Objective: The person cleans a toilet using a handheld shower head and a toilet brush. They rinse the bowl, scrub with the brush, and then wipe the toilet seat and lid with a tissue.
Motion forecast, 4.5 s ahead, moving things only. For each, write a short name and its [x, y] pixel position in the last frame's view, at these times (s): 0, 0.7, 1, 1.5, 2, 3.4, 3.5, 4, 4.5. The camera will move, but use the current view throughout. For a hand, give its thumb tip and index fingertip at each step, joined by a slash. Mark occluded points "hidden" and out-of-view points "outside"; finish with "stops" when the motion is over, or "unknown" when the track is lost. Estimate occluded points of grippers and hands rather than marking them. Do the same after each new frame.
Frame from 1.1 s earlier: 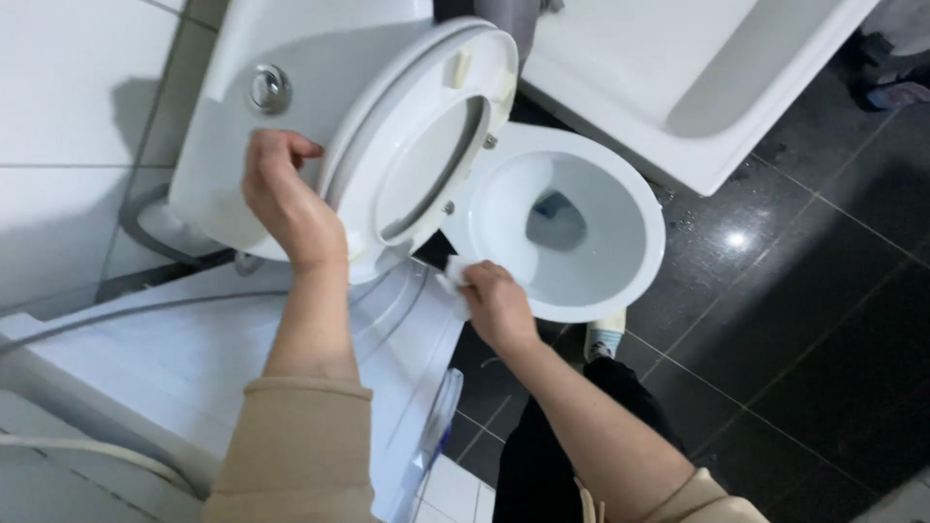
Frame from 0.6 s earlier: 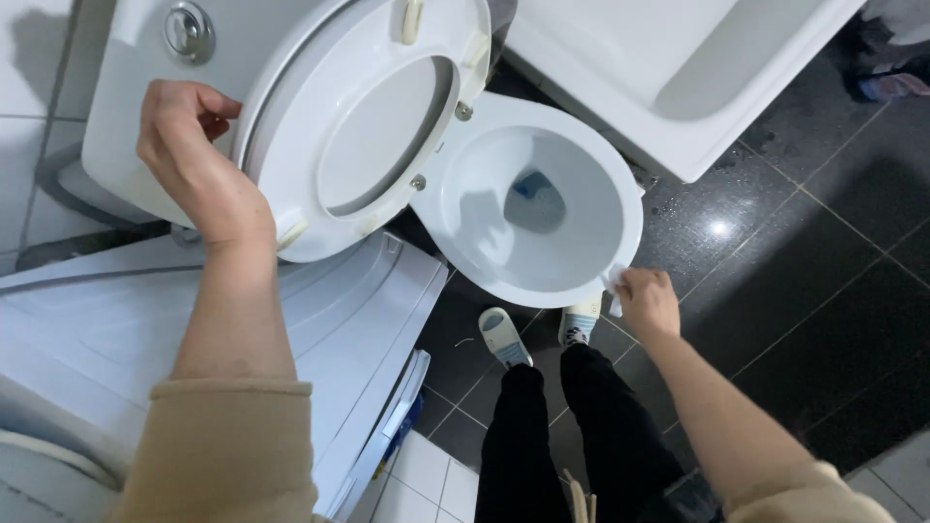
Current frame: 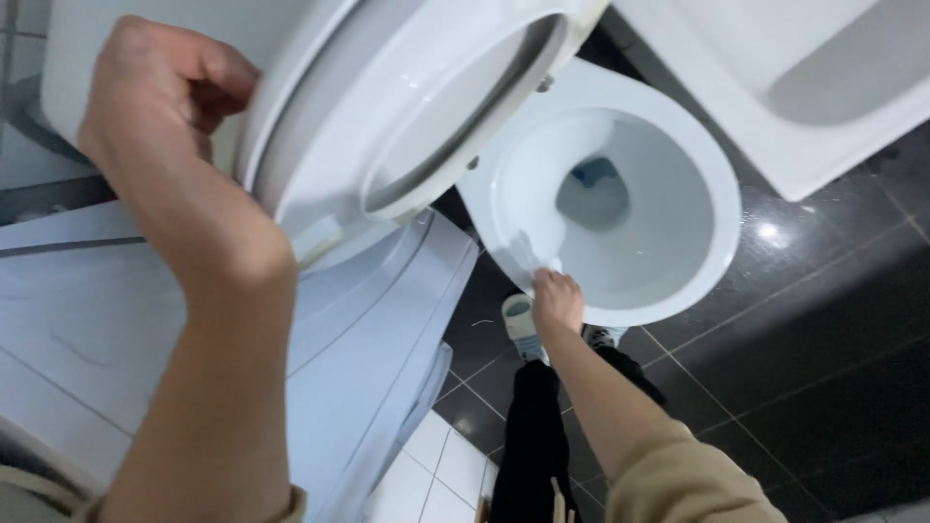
white tissue: [549, 266] [577, 111] [503, 238] [667, 161] [719, 254] [763, 371] [775, 377] [836, 396] [786, 314]
white toilet seat: [436, 109] [438, 41] [437, 38] [439, 73] [446, 75] [613, 224] [623, 237] [618, 228] [599, 206]
left hand: [204, 90]/[249, 76] [182, 55]/[272, 121] [187, 51]/[275, 112] [186, 58]/[270, 110] [189, 64]/[264, 113] [616, 351]/[598, 263] [659, 379]/[629, 289] [715, 355]/[675, 297] [682, 324]/[656, 286]
right hand: [544, 288]/[540, 286] [595, 112]/[597, 127] [511, 248]/[512, 255] [712, 165]/[679, 154] [766, 283]/[710, 262] [762, 382]/[780, 381] [773, 389]/[790, 388] [831, 406]/[844, 407] [787, 327]/[797, 323]

